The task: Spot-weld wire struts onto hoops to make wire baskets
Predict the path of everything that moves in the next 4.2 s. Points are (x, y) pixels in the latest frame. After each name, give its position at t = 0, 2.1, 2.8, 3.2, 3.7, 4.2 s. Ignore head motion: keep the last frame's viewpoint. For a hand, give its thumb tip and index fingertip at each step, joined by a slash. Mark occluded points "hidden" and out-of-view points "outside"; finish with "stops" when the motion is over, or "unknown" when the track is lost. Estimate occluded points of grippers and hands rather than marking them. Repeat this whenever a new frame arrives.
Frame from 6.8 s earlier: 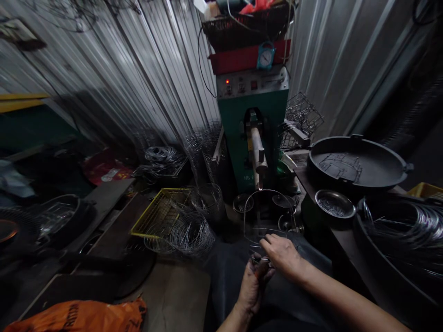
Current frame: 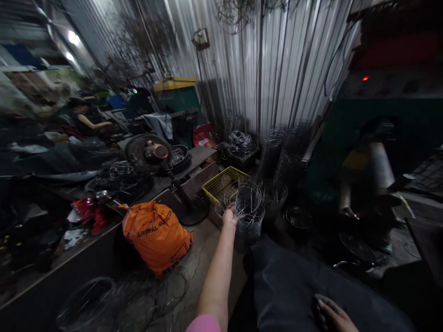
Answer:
curved wire strut grid: hidden (351, 290) (334, 259) (336, 266) (324, 264) (332, 240)
bent wire hoop: hidden hidden (388, 275) (358, 275) (391, 258) (363, 247)
left hand: (235, 208)/(234, 203) (357, 294)/(344, 274) (322, 235)/(336, 244) (342, 259)/(333, 251) (330, 246)/(322, 240) (341, 235)/(333, 231)

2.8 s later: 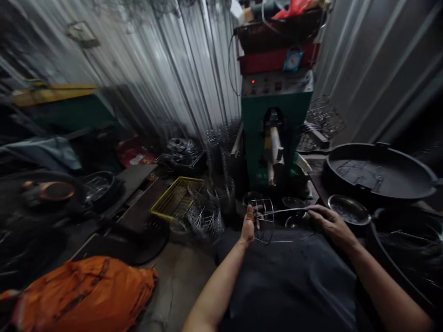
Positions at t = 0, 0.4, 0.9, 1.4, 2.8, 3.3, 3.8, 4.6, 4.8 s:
curved wire strut grid: (262, 219) (264, 223) (257, 227) (260, 206) (264, 195) stops
bent wire hoop: (287, 213) (276, 222) (291, 201) (279, 201) (282, 190) stops
left hand: (249, 206)/(263, 208) (264, 217)/(262, 213) (257, 211)/(255, 209) (263, 200)/(260, 199) (267, 191)/(265, 191) stops
right hand: (310, 213)/(304, 211) (283, 223)/(280, 224) (307, 204)/(303, 204) (289, 199)/(286, 199) (291, 187)/(288, 188) stops

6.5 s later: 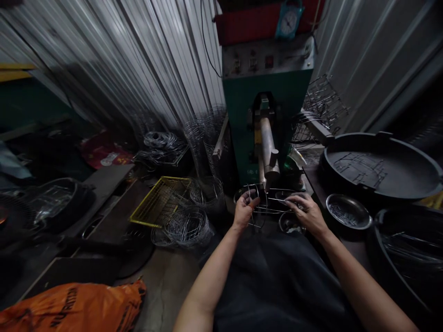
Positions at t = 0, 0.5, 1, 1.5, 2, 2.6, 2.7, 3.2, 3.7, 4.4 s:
curved wire strut grid: (256, 207) (258, 207) (258, 207) (257, 206) (259, 205) (259, 206) (258, 206) (253, 272) (245, 275) (256, 260)
bent wire hoop: (279, 202) (280, 200) (280, 199) (279, 197) (279, 195) (279, 196) (279, 196) (283, 222) (273, 238) (274, 238)
left hand: (260, 197)/(255, 191) (261, 200)/(257, 192) (261, 198)/(257, 192) (260, 198)/(256, 190) (260, 193)/(256, 188) (260, 192)/(257, 187) (259, 194)/(256, 189) (228, 232)/(228, 240) (223, 247)/(240, 255) (258, 274)/(254, 258)
right hand: (287, 202)/(285, 201) (287, 202)/(283, 201) (286, 198)/(282, 198) (284, 196)/(281, 197) (283, 192)/(280, 192) (282, 192)/(282, 193) (288, 195)/(287, 192) (312, 247)/(313, 217) (288, 249)/(287, 224) unknown

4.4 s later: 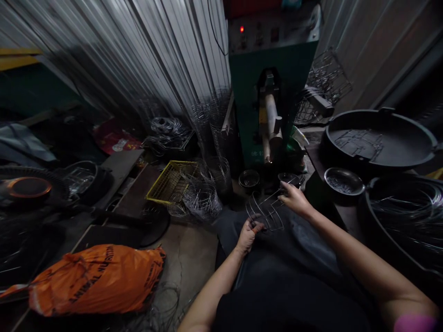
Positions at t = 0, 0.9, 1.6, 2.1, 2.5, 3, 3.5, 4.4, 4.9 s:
curved wire strut grid: (262, 216) (260, 216) (265, 180) (267, 173) (268, 171) (266, 172) (267, 174) (266, 169) (266, 170)
bent wire hoop: (277, 199) (275, 201) (280, 174) (281, 164) (281, 161) (280, 161) (282, 163) (279, 160) (279, 159)
left hand: (263, 225)/(260, 216) (261, 223)/(254, 217) (270, 184)/(261, 184) (271, 174)/(262, 175) (271, 170)/(262, 171) (270, 170)/(262, 171) (269, 170)/(265, 169) (266, 167)/(262, 168) (266, 164)/(262, 166)

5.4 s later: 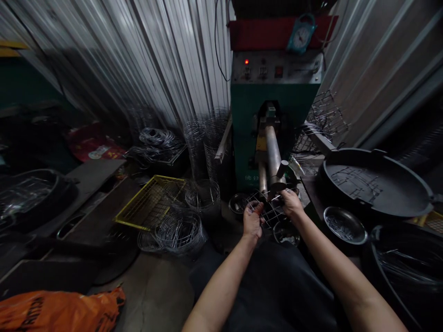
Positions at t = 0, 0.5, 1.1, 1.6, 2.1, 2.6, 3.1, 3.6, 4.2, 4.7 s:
curved wire strut grid: (263, 211) (264, 214) (249, 271) (265, 274) (257, 310) (261, 320) (269, 298) (271, 284) (272, 282) (273, 279)
bent wire hoop: (278, 199) (278, 200) (272, 234) (256, 237) (260, 238) (262, 237) (268, 224) (269, 220) stops
left hand: (264, 202)/(258, 203) (263, 203)/(258, 203) (222, 254)/(226, 253) (245, 240)/(240, 213) (246, 223)/(248, 214) (253, 222)/(255, 217) (255, 213)/(262, 207) (254, 209)/(261, 205) stops
right hand: (278, 188)/(278, 189) (277, 188)/(278, 190) (297, 246)/(291, 231) (260, 243)/(267, 241) (277, 232)/(272, 221) (277, 225)/(274, 225) (280, 214)/(275, 212) (279, 207)/(276, 208) stops

